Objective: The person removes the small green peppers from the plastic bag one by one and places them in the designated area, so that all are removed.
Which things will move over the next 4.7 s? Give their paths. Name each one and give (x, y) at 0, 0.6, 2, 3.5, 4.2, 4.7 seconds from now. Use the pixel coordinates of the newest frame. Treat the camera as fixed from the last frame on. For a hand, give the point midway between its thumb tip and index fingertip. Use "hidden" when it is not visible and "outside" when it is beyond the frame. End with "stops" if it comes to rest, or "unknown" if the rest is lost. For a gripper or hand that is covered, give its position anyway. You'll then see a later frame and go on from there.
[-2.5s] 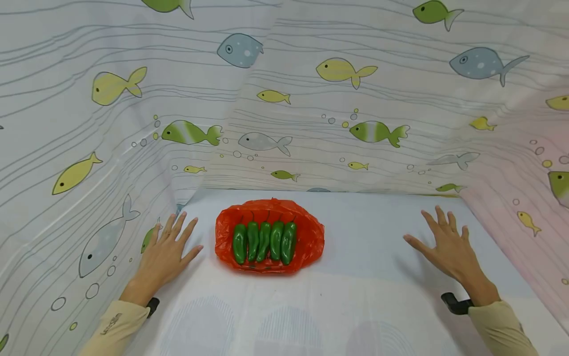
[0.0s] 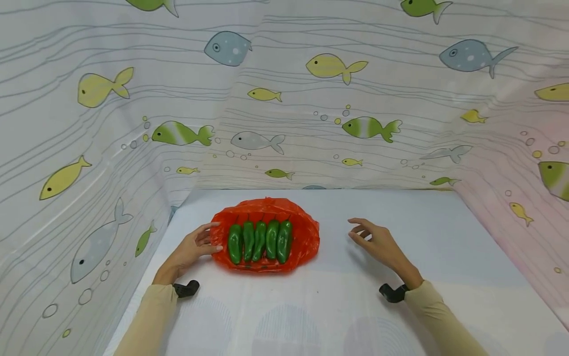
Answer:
small green pepper: (284, 241) (284, 241) (284, 241) (281, 243) (284, 246) (290, 251)
right hand: (345, 230) (325, 233) (282, 229) (273, 229) (276, 233) (280, 238)

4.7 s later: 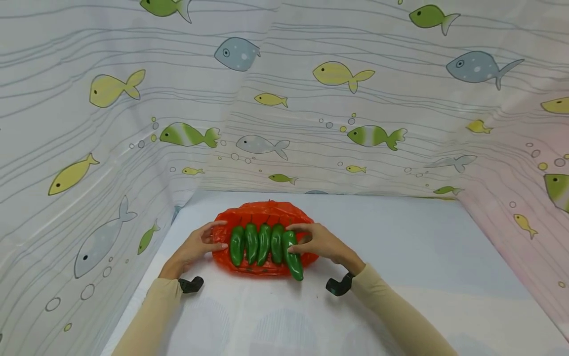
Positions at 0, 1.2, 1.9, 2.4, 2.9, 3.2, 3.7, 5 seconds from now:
small green pepper: (292, 254) (319, 244) (337, 244) (344, 243) (351, 246) (354, 246) (359, 250) (352, 244)
right hand: (282, 241) (310, 230) (330, 230) (339, 229) (346, 232) (349, 233) (353, 237) (347, 231)

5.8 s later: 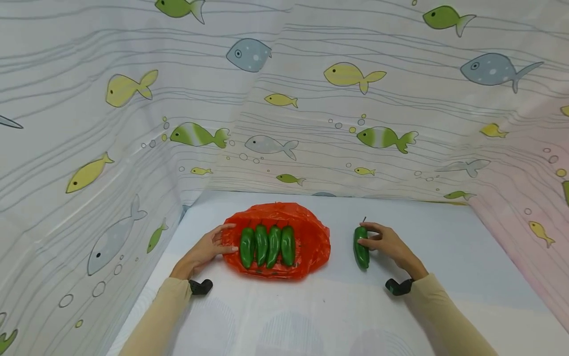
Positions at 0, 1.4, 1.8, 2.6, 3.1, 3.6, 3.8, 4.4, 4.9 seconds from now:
right hand: (355, 234) (344, 227) (332, 227) (311, 228) (298, 231) (282, 235) stops

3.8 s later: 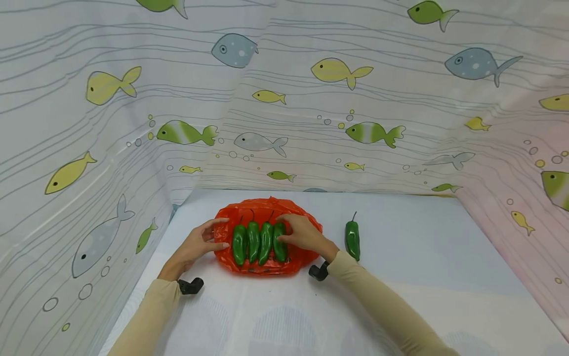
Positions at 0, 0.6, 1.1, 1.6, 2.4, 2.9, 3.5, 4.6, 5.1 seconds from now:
small green pepper: (280, 242) (280, 242) (280, 244) (280, 246) (284, 251) (294, 248) (311, 244) (344, 240) (357, 242)
right hand: (271, 231) (270, 232) (270, 234) (269, 233) (273, 240) (282, 234) (301, 230) (337, 226) (350, 227)

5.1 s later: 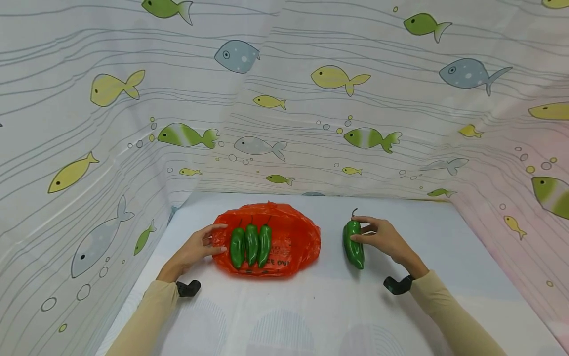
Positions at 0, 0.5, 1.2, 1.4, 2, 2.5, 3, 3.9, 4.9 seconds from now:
small green pepper: (355, 244) (361, 244) stops
right hand: (348, 230) (355, 230) (360, 232) (360, 232) (359, 232) (359, 231) (365, 222) (338, 220) (294, 224)

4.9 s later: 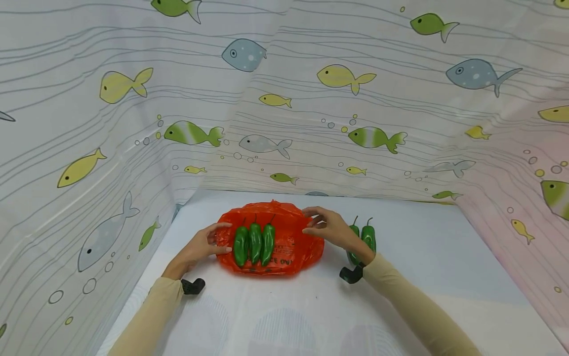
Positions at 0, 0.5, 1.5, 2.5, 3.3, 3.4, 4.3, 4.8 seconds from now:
small green pepper: (269, 243) (269, 243) (268, 244) (269, 244) (271, 244) (272, 245) (279, 249) (292, 245)
right hand: (298, 223) (277, 230) (260, 233) (259, 232) (260, 231) (260, 232) (267, 234) (280, 230)

